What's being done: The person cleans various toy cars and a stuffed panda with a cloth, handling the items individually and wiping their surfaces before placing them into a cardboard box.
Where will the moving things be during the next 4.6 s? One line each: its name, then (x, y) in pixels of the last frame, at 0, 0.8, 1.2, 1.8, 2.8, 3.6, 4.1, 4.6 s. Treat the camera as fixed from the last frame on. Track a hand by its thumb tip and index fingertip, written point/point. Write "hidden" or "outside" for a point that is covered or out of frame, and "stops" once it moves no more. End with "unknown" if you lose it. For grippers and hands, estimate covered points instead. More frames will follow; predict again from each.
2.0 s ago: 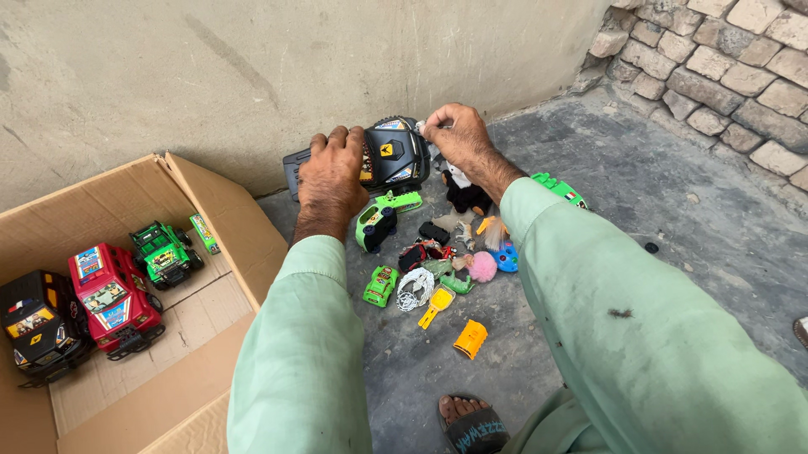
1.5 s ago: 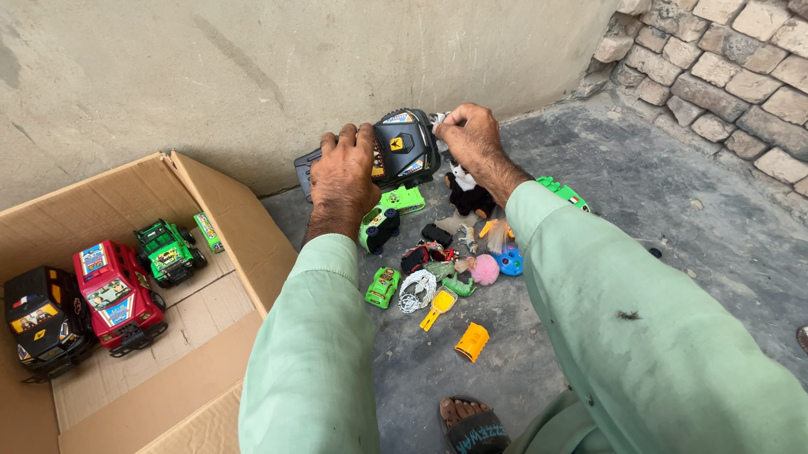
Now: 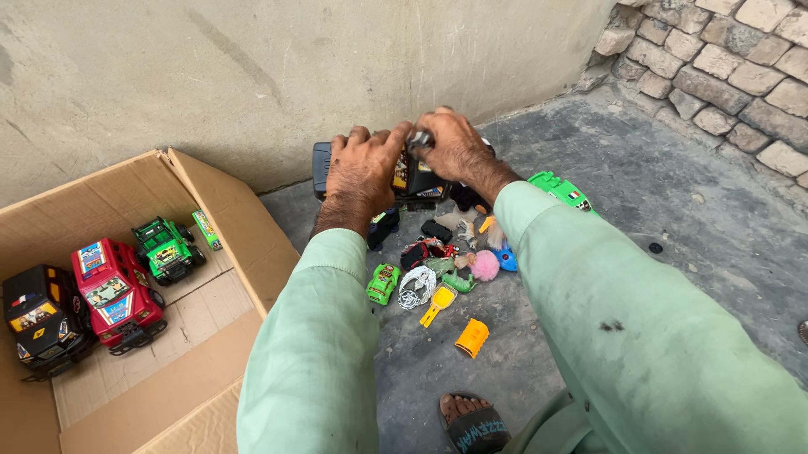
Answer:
black toy SUV with yellow stickers: (396, 172) (383, 153) (383, 153) (396, 170) (379, 157) (383, 155) (399, 165) (359, 157)
small grey and white cloth: (420, 139) (434, 123) (400, 128) (427, 135) (441, 126) (438, 122) (427, 120) (415, 119)
left hand: (378, 185)/(405, 123) (378, 177)/(369, 103) (387, 174)/(374, 101) (378, 192)/(407, 130) (362, 186)/(382, 120) (361, 176)/(389, 118) (381, 181)/(412, 118) (341, 180)/(351, 110)
right hand: (415, 153)/(419, 138) (432, 141)/(436, 131) (397, 147)/(394, 138) (438, 142)/(437, 137) (446, 129)/(441, 128) (438, 121)/(435, 121) (413, 130)/(408, 132) (431, 130)/(425, 130)

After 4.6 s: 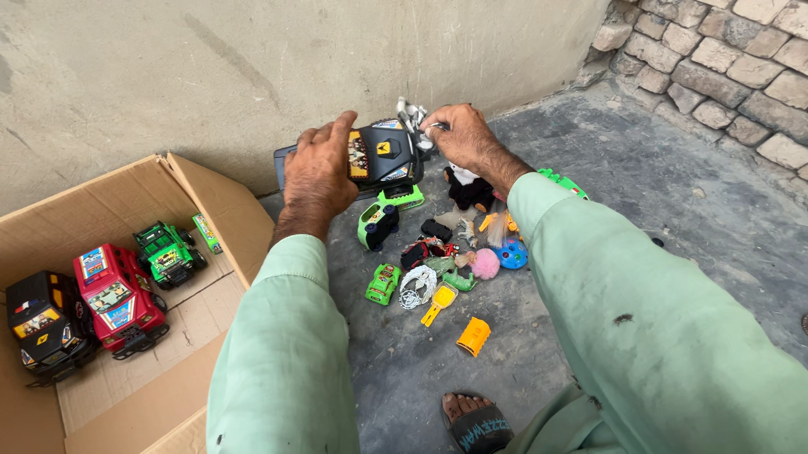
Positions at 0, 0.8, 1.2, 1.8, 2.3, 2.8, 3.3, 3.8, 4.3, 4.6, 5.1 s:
black toy SUV with yellow stickers: (359, 159) (374, 161) (378, 156) (373, 148) (390, 172) (387, 172) (379, 176) (401, 142) (377, 175) (376, 168) (382, 174)
small grey and white cloth: (414, 121) (429, 132) (436, 123) (443, 122) (439, 108) (419, 123) (400, 135) (398, 130) (395, 125) (388, 118) (402, 111)
left hand: (341, 183)/(351, 113) (357, 186)/(373, 126) (359, 184)/(374, 123) (374, 183)/(357, 112) (401, 164)/(366, 124) (398, 153)/(361, 124) (389, 147)/(354, 126) (424, 128)/(388, 102) (388, 148)/(351, 129) (380, 132)/(341, 125) (392, 150)/(360, 136)
right hand: (430, 132)/(424, 132) (438, 135)/(442, 137) (443, 128)/(447, 131) (450, 122)/(447, 119) (449, 120)/(451, 116) (424, 136)/(429, 133) (403, 149)/(407, 144) (436, 133)/(443, 128) (405, 148)/(410, 140) (399, 136)/(398, 125) (416, 127)/(410, 122)

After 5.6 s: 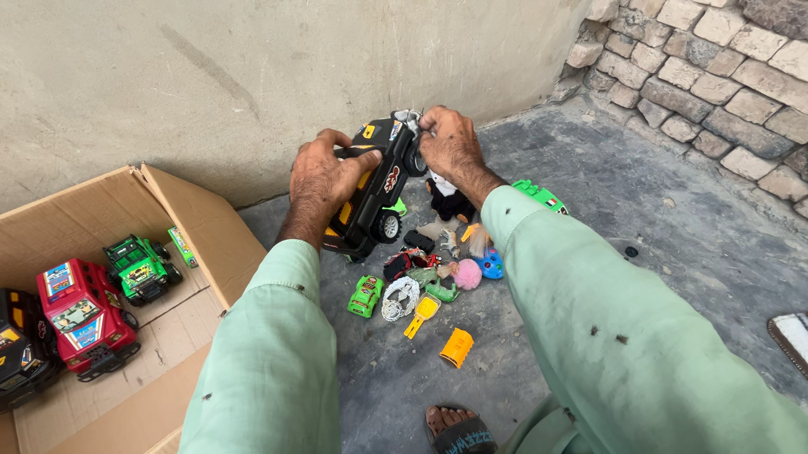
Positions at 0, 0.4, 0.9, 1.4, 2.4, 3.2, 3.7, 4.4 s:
black toy SUV with yellow stickers: (370, 184) (352, 165) (367, 175) (328, 133) (367, 177) (353, 155) (344, 172) (354, 183)
small grey and white cloth: (409, 121) (397, 154) (417, 96) (398, 174) (425, 119) (397, 129) (364, 165) (374, 128)
left hand: (377, 161)/(345, 146) (349, 139)/(317, 136) (359, 145)/(341, 144) (306, 110)/(287, 117) (361, 147)/(342, 146) (337, 126)/(314, 131) (339, 133)/(307, 140) (357, 147)/(326, 146)
right hand: (425, 137)/(423, 131) (406, 169)/(405, 165) (434, 121)/(430, 115) (416, 164)/(412, 169) (426, 115)/(418, 114) (397, 107)/(391, 114) (351, 158)/(353, 156) (375, 135)/(369, 107)

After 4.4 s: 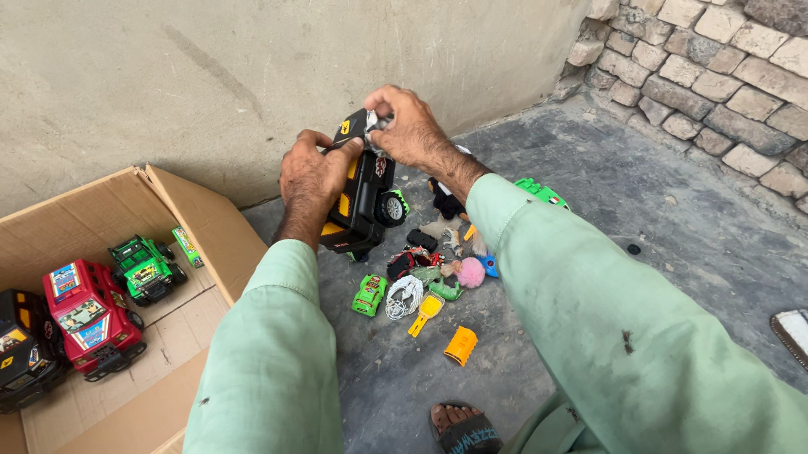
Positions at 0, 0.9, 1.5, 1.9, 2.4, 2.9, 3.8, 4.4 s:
black toy SUV with yellow stickers: (355, 184) (330, 158) (336, 161) (344, 164) (355, 169) (368, 177) (366, 166) (369, 160)
small grey and white cloth: (375, 129) (352, 185) (360, 182) (368, 182) (389, 178) (415, 130) (413, 160) (425, 181)
left hand: (358, 147)/(327, 147) (321, 134)/(281, 137) (337, 143)/(294, 139) (345, 145)/(301, 137) (359, 154)/(314, 134) (377, 179)/(345, 139) (376, 195)/(364, 147) (378, 192)/(369, 140)
right hand: (376, 136)/(369, 108) (348, 193)/(348, 180) (358, 185)/(362, 173) (369, 183)/(374, 176) (390, 169)/(396, 169) (422, 118)/(424, 116) (400, 139)/(408, 139) (389, 142)/(423, 127)

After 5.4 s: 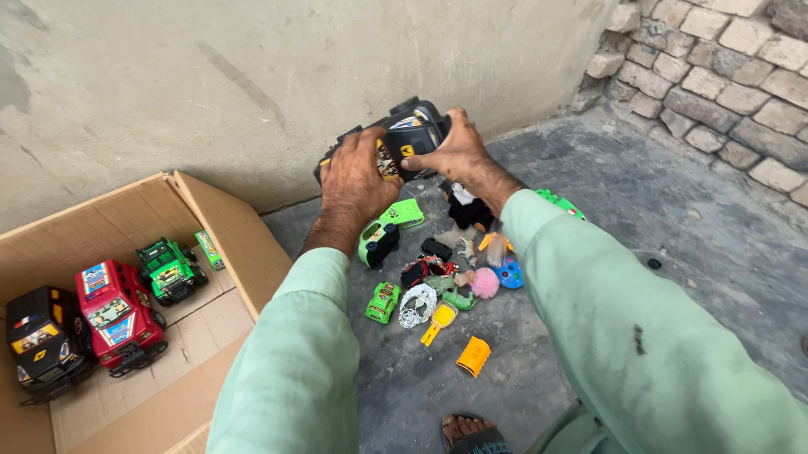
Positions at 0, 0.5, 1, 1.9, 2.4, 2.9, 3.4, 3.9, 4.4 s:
black toy SUV with yellow stickers: (385, 151) (358, 146) (341, 156) (332, 149) (324, 149) (349, 163) (343, 163) (363, 181) (373, 200)
small grey and white cloth: hidden hidden (425, 188) (410, 132) (396, 177) (388, 139) (387, 178) (386, 142) (399, 141)
left hand: (396, 186)/(377, 131) (313, 156)/(337, 185) (312, 158)/(329, 170) (333, 164)/(298, 166) (316, 156)/(286, 173) (347, 156)/(301, 171) (348, 157)/(294, 169) (369, 171)/(321, 167) (378, 188)/(340, 175)
right hand: (407, 166)/(444, 121) (391, 173)/(419, 118) (415, 171)/(402, 143) (425, 122)/(416, 120) (400, 174)/(402, 167) (394, 134)/(392, 134) (392, 182)/(387, 172) (394, 139)/(391, 127) (387, 152)/(387, 140)

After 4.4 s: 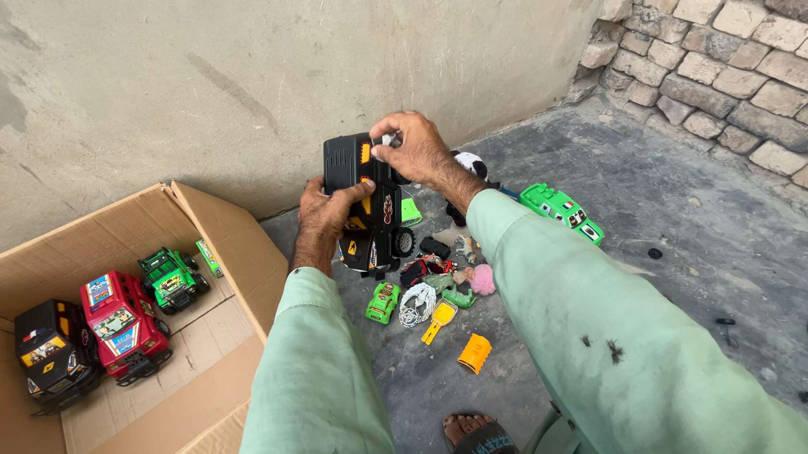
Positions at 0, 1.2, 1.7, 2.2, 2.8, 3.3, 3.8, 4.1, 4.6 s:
small grey and white cloth: (389, 141) (398, 148) (397, 158) (409, 192) (394, 163) (405, 186) (392, 165) (390, 180) (398, 189)
left hand: (370, 190)/(333, 178) (378, 223)/(345, 178) (363, 230)/(339, 174) (351, 225)/(324, 171) (363, 233)/(344, 179) (357, 236)/(344, 182) (360, 241)/(344, 183) stops
right hand: (377, 153)/(377, 141) (397, 147)/(393, 140) (396, 150)/(390, 137) (402, 185)/(401, 179) (391, 154)/(391, 148) (400, 177)/(403, 171) (394, 150)/(394, 149) (385, 174)/(387, 167) (395, 181)/(399, 177)

